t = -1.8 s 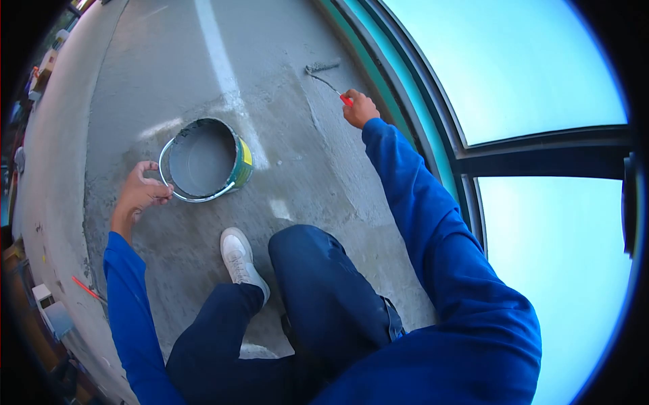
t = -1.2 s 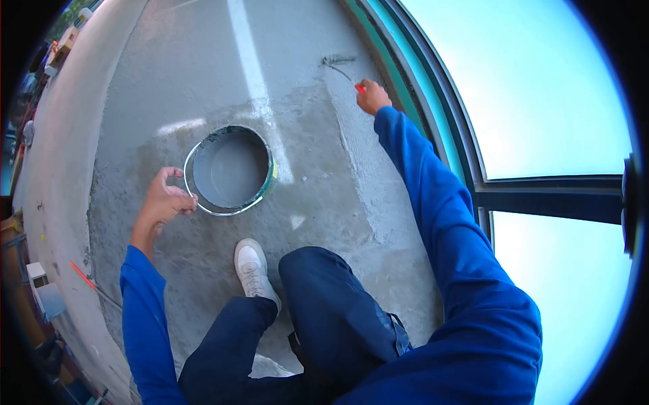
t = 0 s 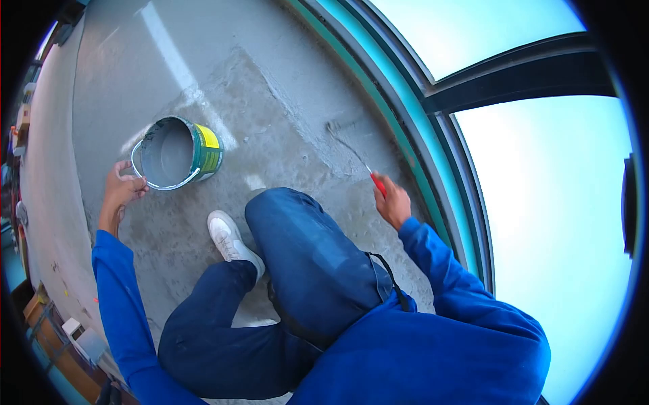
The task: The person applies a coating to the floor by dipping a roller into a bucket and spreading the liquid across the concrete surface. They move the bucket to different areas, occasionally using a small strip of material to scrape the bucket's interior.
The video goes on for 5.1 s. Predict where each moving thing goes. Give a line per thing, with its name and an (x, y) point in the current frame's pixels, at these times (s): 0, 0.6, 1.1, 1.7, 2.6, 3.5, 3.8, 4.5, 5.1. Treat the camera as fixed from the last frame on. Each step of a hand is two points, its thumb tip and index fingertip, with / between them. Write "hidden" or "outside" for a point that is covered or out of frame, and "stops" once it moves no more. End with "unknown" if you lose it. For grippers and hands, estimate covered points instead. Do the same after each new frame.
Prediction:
small paint roller with red handle: (355, 153) (258, 28) (257, 40) (369, 203) (251, 73) (274, 107) (331, 183) (294, 125) (215, 30)
right hand: (377, 190)/(377, 175) (275, 39)/(273, 31) (280, 52)/(278, 45) (399, 240)/(398, 225) (275, 92)/(274, 83) (304, 134)/(301, 121) (363, 223)/(360, 205) (321, 155)/(318, 140) (231, 34)/(229, 29)

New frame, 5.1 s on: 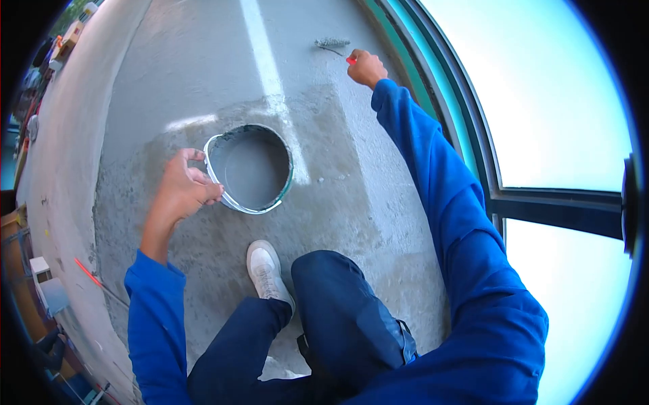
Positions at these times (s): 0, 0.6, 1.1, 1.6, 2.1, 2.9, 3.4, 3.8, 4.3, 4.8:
small paint roller with red handle: (338, 54) (377, 171) (412, 285) (396, 185) (356, 60) (407, 197) (430, 274) (407, 165) (366, 53) (361, 66)
left hand: (220, 186)/(202, 156) (222, 185)/(204, 157) (222, 186)/(204, 157) (227, 182)/(209, 154) (228, 179)/(209, 149) (227, 181)/(206, 152) (230, 178)/(209, 148) (234, 179)/(214, 149) (229, 178)/(207, 149) (227, 180)/(207, 152)
right hand: (353, 67)/(351, 59) (397, 207)/(397, 195) (429, 320)/(431, 307) (415, 224)/(416, 211) (372, 75)/(370, 67) (426, 237)/(428, 223) (443, 311)/(448, 299) (424, 203)/(426, 189) (383, 67)/(383, 62) (380, 84)/(379, 77)

